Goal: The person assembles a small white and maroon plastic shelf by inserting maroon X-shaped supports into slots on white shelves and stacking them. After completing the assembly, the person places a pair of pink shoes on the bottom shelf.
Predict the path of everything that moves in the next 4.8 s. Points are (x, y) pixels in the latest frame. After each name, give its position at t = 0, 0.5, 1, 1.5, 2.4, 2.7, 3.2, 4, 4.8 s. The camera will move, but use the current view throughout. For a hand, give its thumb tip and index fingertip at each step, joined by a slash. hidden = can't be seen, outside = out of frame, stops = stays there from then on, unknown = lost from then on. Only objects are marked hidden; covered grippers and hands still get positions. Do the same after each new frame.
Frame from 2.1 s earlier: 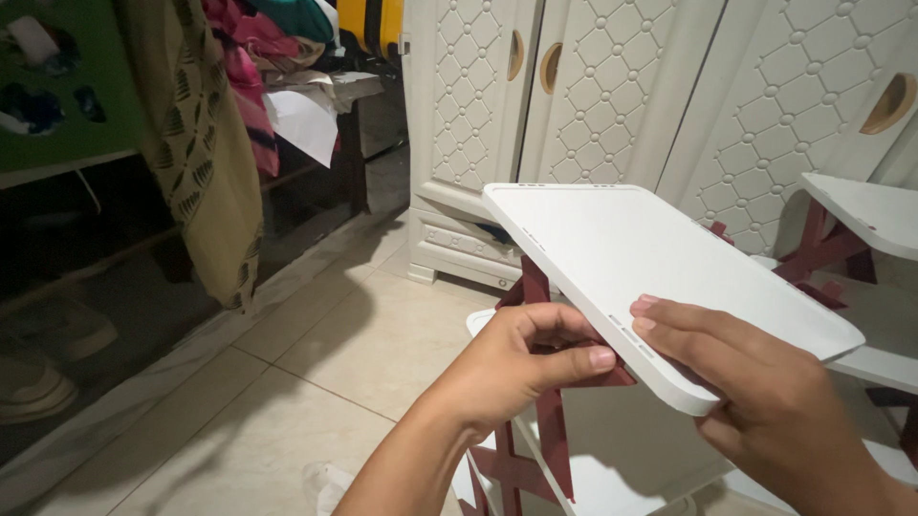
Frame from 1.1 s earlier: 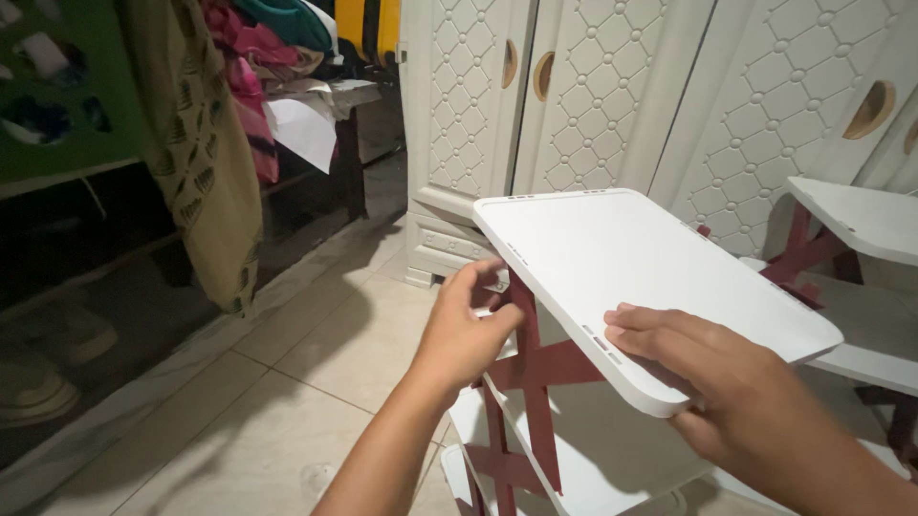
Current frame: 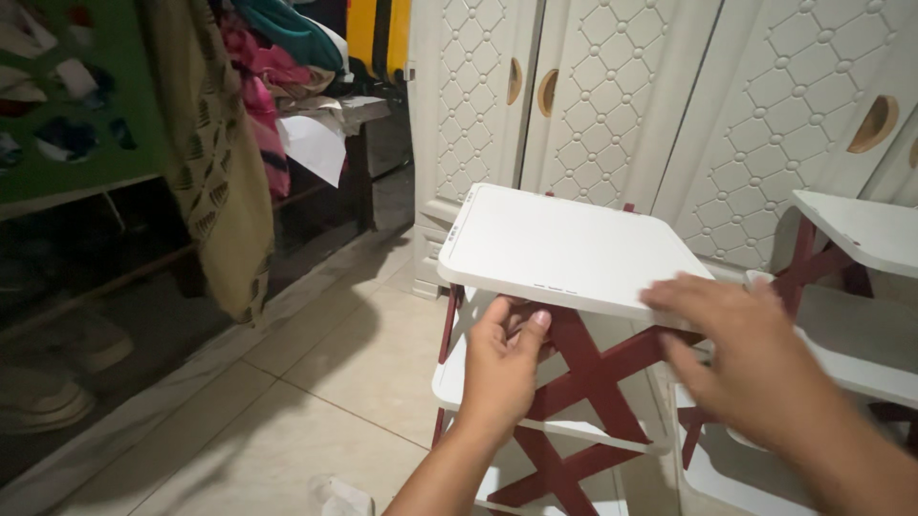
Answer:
white and maroon tiered shoe rack: (559, 394) (564, 401) (563, 403) (563, 405) (575, 401) (571, 396) (568, 397) (554, 411) (551, 423)
left hand: (542, 316)/(545, 305) (557, 319)/(561, 311) (552, 323)/(558, 308) (555, 326)/(557, 310) (574, 327)/(560, 278) (535, 335)/(564, 291) (544, 333)/(559, 304) (546, 315)/(544, 314) (526, 306)/(525, 280)
right hand: (676, 346)/(651, 296) (598, 320)/(575, 286) (595, 316)/(578, 281) (593, 318)/(576, 283) (667, 342)/(663, 304) (665, 340)/(663, 310) (694, 360)/(655, 303) (689, 337)/(678, 313) (644, 348)/(666, 271)

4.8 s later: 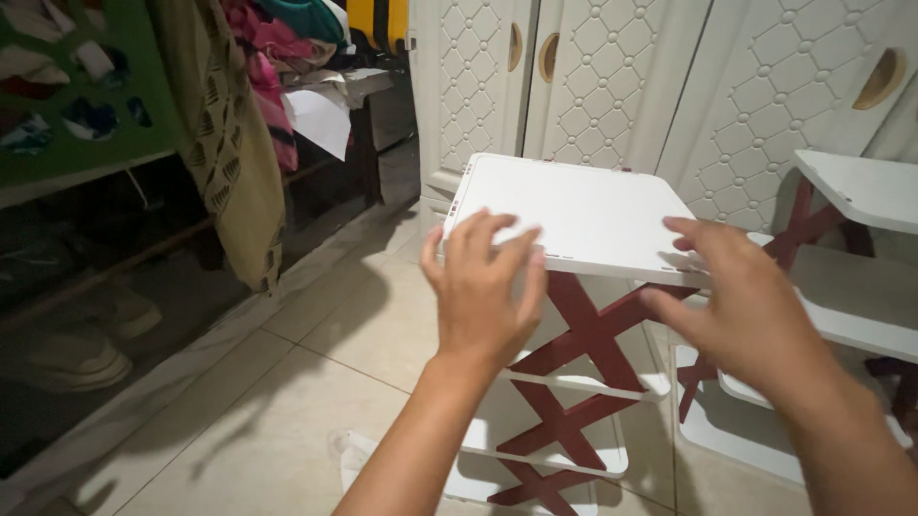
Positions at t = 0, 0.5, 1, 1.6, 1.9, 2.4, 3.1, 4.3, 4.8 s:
white plastic shelf panel: (574, 215) (573, 225) (599, 205) (611, 201) (606, 209) (608, 205) (622, 207) (633, 224) (611, 229)
white and maroon tiered shoe rack: (559, 365) (546, 370) (578, 348) (583, 344) (576, 342) (590, 341) (593, 336) (592, 362) (586, 364)
left hand: (537, 260)/(536, 236) (473, 329)/(434, 282) (524, 354)/(472, 286) (543, 362)/(476, 281) (590, 384)/(502, 309) (583, 298)/(546, 251) (569, 295)/(548, 258) (542, 278)/(546, 265) (507, 289)/(510, 287)
right hand: (647, 297)/(669, 225) (553, 321)/(565, 248) (626, 296)/(626, 236) (601, 282)/(591, 240) (673, 274)/(642, 241) (667, 307)/(627, 239) (637, 302)/(608, 254) (577, 288)/(548, 244) (599, 313)/(580, 282)

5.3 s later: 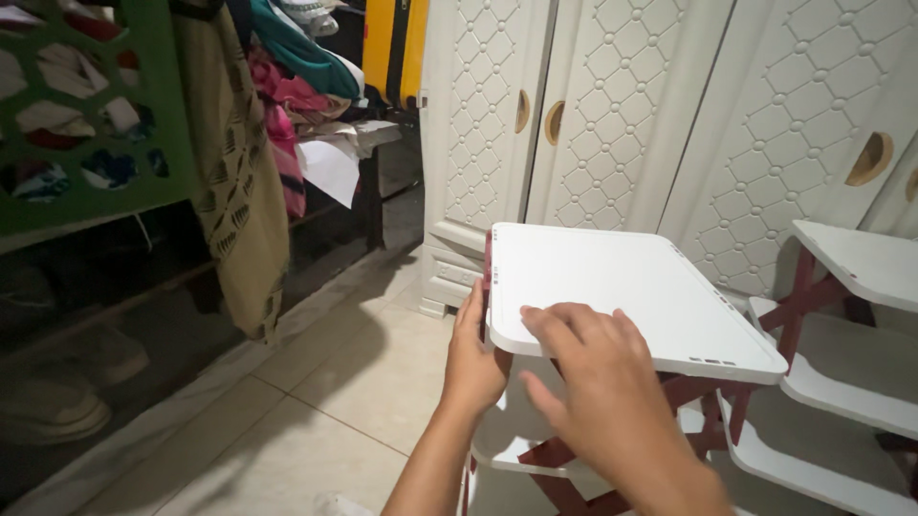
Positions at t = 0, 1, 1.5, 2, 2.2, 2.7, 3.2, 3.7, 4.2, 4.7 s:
white plastic shelf panel: (614, 291) (628, 272) (633, 274) (641, 281) (653, 291) (633, 280) (598, 263) (601, 257) (600, 258) (594, 260)
white and maroon tiered shoe rack: (588, 423) (597, 408) (604, 409) (610, 418) (630, 433) (633, 419) (597, 392) stops
left hand: (513, 326)/(478, 274) (540, 327)/(520, 283) (543, 325)/(527, 292) (577, 351)/(552, 317) (620, 377)/(587, 342) (626, 378)/(593, 362) (615, 360)/(590, 339) (614, 353)/(601, 320) (610, 353)/(601, 321) (606, 350)/(600, 321)
right hand: (532, 375)/(530, 321) (652, 357)/(609, 325) (607, 373)/(602, 320) (641, 373)/(633, 334) (650, 377)/(643, 336) (662, 362)/(650, 325) (657, 332)/(656, 306) (659, 322)/(660, 301) (666, 324)/(666, 298) (663, 327)/(654, 301)

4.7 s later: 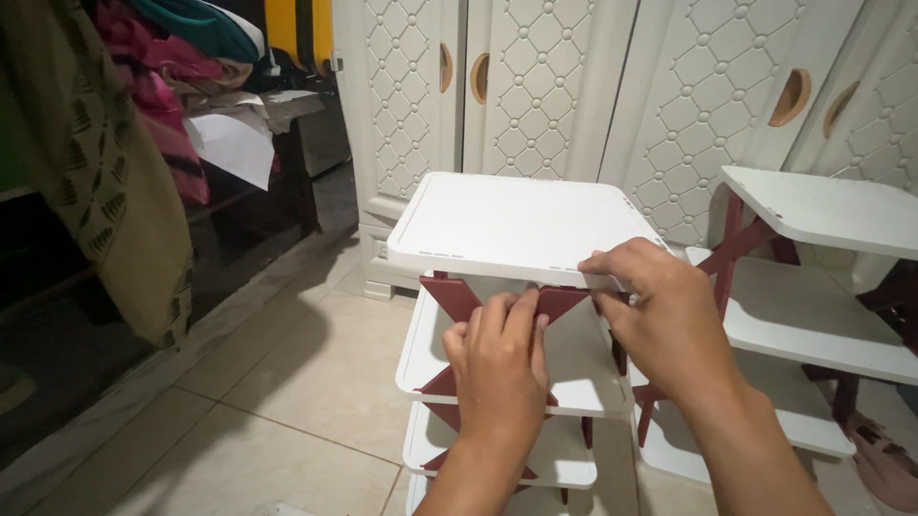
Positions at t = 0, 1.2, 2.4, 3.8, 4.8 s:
white plastic shelf panel: (521, 224) (530, 224) (540, 232) (574, 226) (570, 226)
white and maroon tiered shoe rack: (531, 370) (520, 373) (507, 392) (548, 357) (551, 353)
small white wiping cloth: (280, 510) (280, 510) (280, 510) (280, 510) outside
left hand: (542, 321)/(533, 290) (427, 288)/(393, 278) (418, 261)/(450, 279) (454, 421)/(468, 364) (364, 506)/outside
right hand: (597, 290)/(586, 263) (546, 287)/(550, 267) (468, 373)/(493, 268) (623, 355)/(706, 310) outside/(376, 490)

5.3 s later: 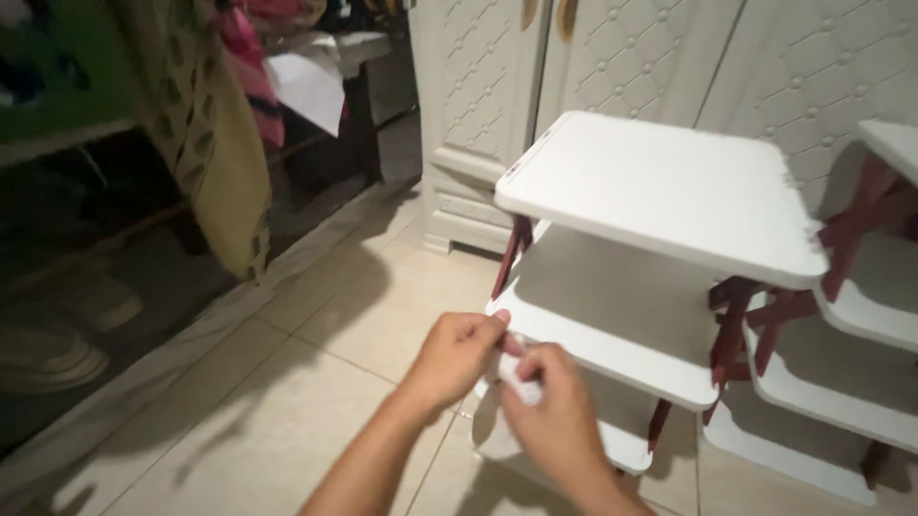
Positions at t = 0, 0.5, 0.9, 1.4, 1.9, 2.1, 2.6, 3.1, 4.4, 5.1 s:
white plastic shelf panel: (663, 189) (674, 192) (710, 195) (704, 187) (694, 189) (696, 197) (704, 198) (706, 204) (663, 194) (714, 169)
white and maroon tiered shoe rack: (624, 315) (624, 326) (655, 316) (651, 306) (656, 313) (656, 313) (673, 309) (675, 304) (627, 311) (677, 296)
small white wiping cloth: (516, 373) (676, 365) (626, 290) (586, 230) (645, 369) (692, 361) (909, 187) (737, 170) outside outside
left hand: (505, 316)/(516, 351) (516, 310)/(501, 261) (536, 304)/(529, 260) (524, 299)/(524, 256) (523, 260)/(535, 265) (492, 220)/(495, 237) (579, 167)/(574, 195) (581, 165)/(575, 176) (590, 306)/(537, 264) (620, 309)/(593, 266)
right hand: (502, 383)/(525, 369) (658, 349)/(664, 321) (638, 252)/(639, 252) (564, 261)/(550, 238) (569, 343)/(534, 330) (622, 379)/(575, 362) (783, 213)/(778, 181) (646, 178)/(649, 152) (906, 252)/(863, 202) (800, 244)/(782, 194)

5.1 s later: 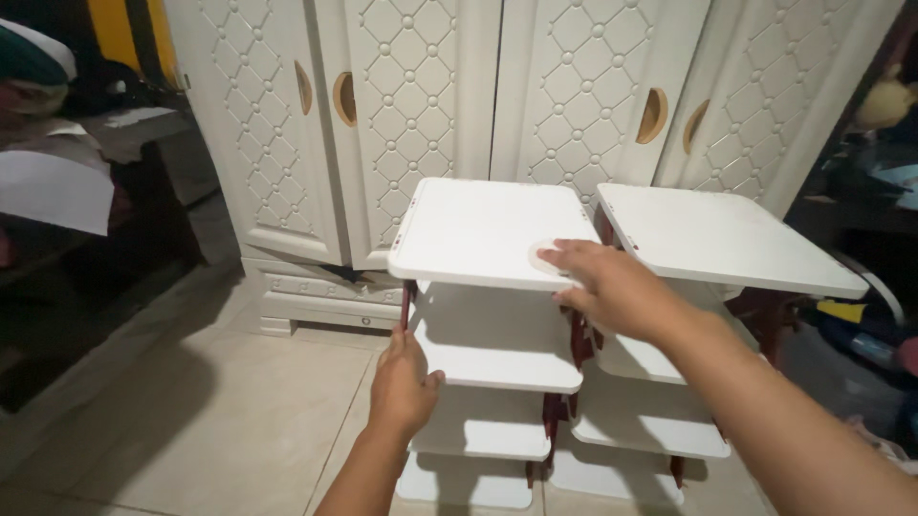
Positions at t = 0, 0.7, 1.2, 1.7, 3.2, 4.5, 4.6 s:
white plastic shelf panel: (491, 229) (530, 213) (540, 215) (514, 224) stops
white and maroon tiered shoe rack: (488, 351) (510, 326) (522, 319) (501, 332) stops
small white wiping cloth: (549, 258) (553, 322) (505, 339) (594, 375) hidden outside outside
left hand: (438, 375)/(408, 334) (458, 353)/(432, 318) (466, 348)/(434, 309) (471, 355)/(439, 317) outside outside/(769, 513) outside/(783, 511)
right hand: (556, 297)/(537, 252) (570, 344)/(552, 317) (527, 358)/(508, 331) (619, 391)/(602, 368) outside outside outside

